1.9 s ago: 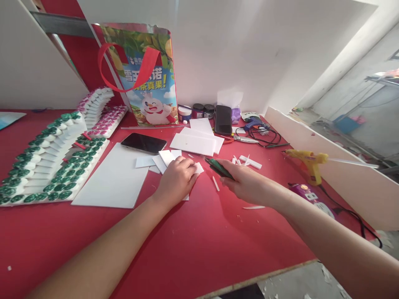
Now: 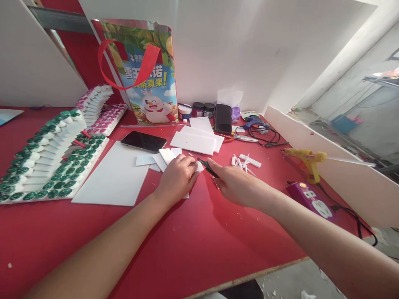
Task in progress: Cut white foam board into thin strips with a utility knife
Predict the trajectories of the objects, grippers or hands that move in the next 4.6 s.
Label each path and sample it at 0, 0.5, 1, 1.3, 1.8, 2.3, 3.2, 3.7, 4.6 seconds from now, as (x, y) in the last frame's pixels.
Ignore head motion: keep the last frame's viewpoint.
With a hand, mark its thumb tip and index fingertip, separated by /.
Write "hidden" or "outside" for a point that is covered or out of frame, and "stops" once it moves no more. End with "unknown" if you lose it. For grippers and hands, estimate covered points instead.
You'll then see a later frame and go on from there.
green utility knife: (211, 169) (207, 168) (204, 166) (207, 170) (212, 176) (237, 157) (222, 154) (219, 165) (205, 169)
left hand: (198, 169)/(198, 171) (197, 169)/(198, 171) (197, 169)/(196, 172) (199, 169)/(197, 172) (200, 168)/(197, 173) (201, 171)/(205, 153) (202, 175)/(212, 153) (193, 170)/(194, 168) (196, 169)/(195, 171)

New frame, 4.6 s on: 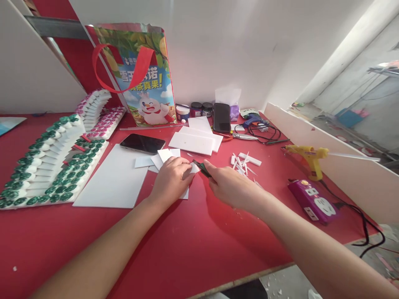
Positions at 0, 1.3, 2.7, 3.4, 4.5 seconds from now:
green utility knife: (204, 169) (217, 148) (209, 172) (205, 171) (203, 158)
left hand: (194, 170)/(194, 172) (194, 167)/(197, 145) (194, 170)/(194, 172) (195, 170)/(195, 174) (195, 170)/(197, 144)
right hand: (214, 180)/(204, 168) (202, 151)/(217, 156) (216, 182)/(207, 162) (218, 186)/(206, 174) (203, 170)/(207, 171)

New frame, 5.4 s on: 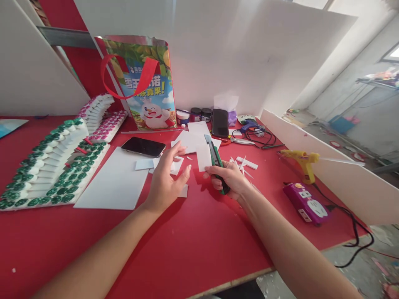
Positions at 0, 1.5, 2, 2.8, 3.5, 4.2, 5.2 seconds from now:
green utility knife: (216, 162) (224, 143) (211, 151) (214, 150) (223, 142) (197, 158) (210, 156)
small white foam board piece: (204, 158) (203, 156) (195, 163) (193, 158) (201, 153) (191, 166) (196, 170)
small white foam board piece: (182, 190) (184, 153) (184, 164) (189, 161) (179, 158) (187, 166) (193, 172)
left hand: (191, 166)/(185, 142) (186, 158)/(186, 144) (191, 170)/(193, 156) (180, 156)/(184, 154) (177, 156)/(174, 154) (194, 167)/(192, 160) (189, 175)/(191, 167)
right hand: (206, 169)/(211, 170) (213, 148)/(222, 154) (203, 157)/(208, 164) (205, 158)/(206, 155) (209, 154)/(219, 158) (197, 175)/(194, 168) (198, 166)/(212, 166)

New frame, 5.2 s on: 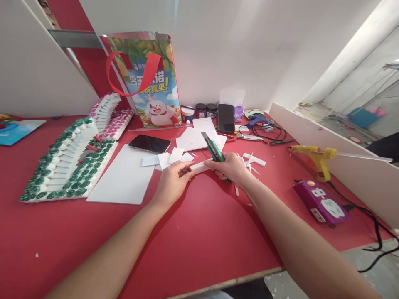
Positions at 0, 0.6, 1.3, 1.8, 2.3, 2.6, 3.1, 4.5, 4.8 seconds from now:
left hand: (194, 171)/(196, 163) (194, 169)/(195, 171) (195, 168)/(192, 170) (198, 167)/(195, 171) (200, 169)/(195, 168) (199, 169)/(197, 155) (198, 172)/(197, 157) (203, 173)/(205, 171) (202, 174)/(204, 172)
right hand: (202, 163)/(217, 163) (203, 168)/(217, 165) (207, 158)/(217, 163) (209, 157)/(219, 164) (209, 156)/(219, 163) (209, 156)/(219, 163) (208, 158)/(220, 163) (214, 162)/(223, 166) (214, 165)/(222, 169)

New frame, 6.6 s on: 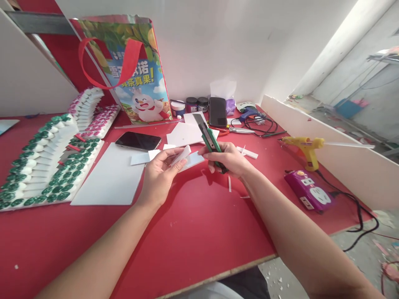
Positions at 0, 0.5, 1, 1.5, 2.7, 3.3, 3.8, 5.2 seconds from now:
green utility knife: (211, 142) (216, 135) (213, 148) (206, 149) stops
small white foam board piece: (194, 159) (205, 156) (202, 164) (195, 166) stops
small white foam board piece: (181, 155) (177, 152) (199, 169) (185, 159) (191, 163) stops
left hand: (188, 158)/(184, 149) (184, 158)/(177, 142) (198, 173)/(207, 160) (190, 162)/(187, 150) (185, 163)/(186, 161) (185, 164)/(187, 158) (185, 166)/(190, 161) (184, 165)/(188, 162)
right hand: (204, 156)/(201, 155) (206, 150)/(207, 144) (208, 163)/(212, 158) (199, 162)/(207, 159) (202, 165)/(208, 163) (196, 160)/(209, 163) (201, 166)/(209, 165) (198, 164)/(206, 161)

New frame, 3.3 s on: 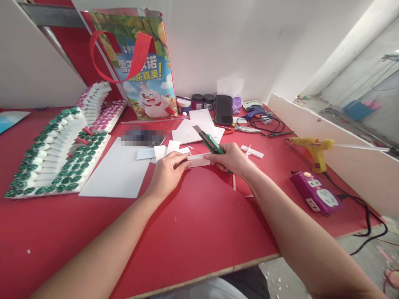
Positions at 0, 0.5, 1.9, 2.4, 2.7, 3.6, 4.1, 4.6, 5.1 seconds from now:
green utility knife: (211, 145) (211, 147) (212, 145) (211, 145) (212, 145) (206, 149) (205, 154) (203, 157) (218, 143)
small white foam board piece: (199, 160) (200, 161) (199, 161) (199, 161) (198, 161) (198, 163) (200, 166) (199, 169) (203, 168)
left hand: (190, 161)/(192, 155) (191, 163)/(195, 158) (189, 162)/(193, 159) (190, 162)/(194, 159) (191, 162)/(192, 160) (190, 159)/(189, 163) (201, 171)/(201, 165) (200, 173)/(197, 167) (199, 172)/(198, 171)
right hand: (202, 158)/(214, 161) (206, 163)/(214, 163) (203, 161)/(212, 158) (202, 160)/(210, 158) (202, 158)/(213, 159) (203, 170)/(202, 158) (203, 171)/(209, 164) (202, 173)/(210, 166) (215, 157)/(225, 160)

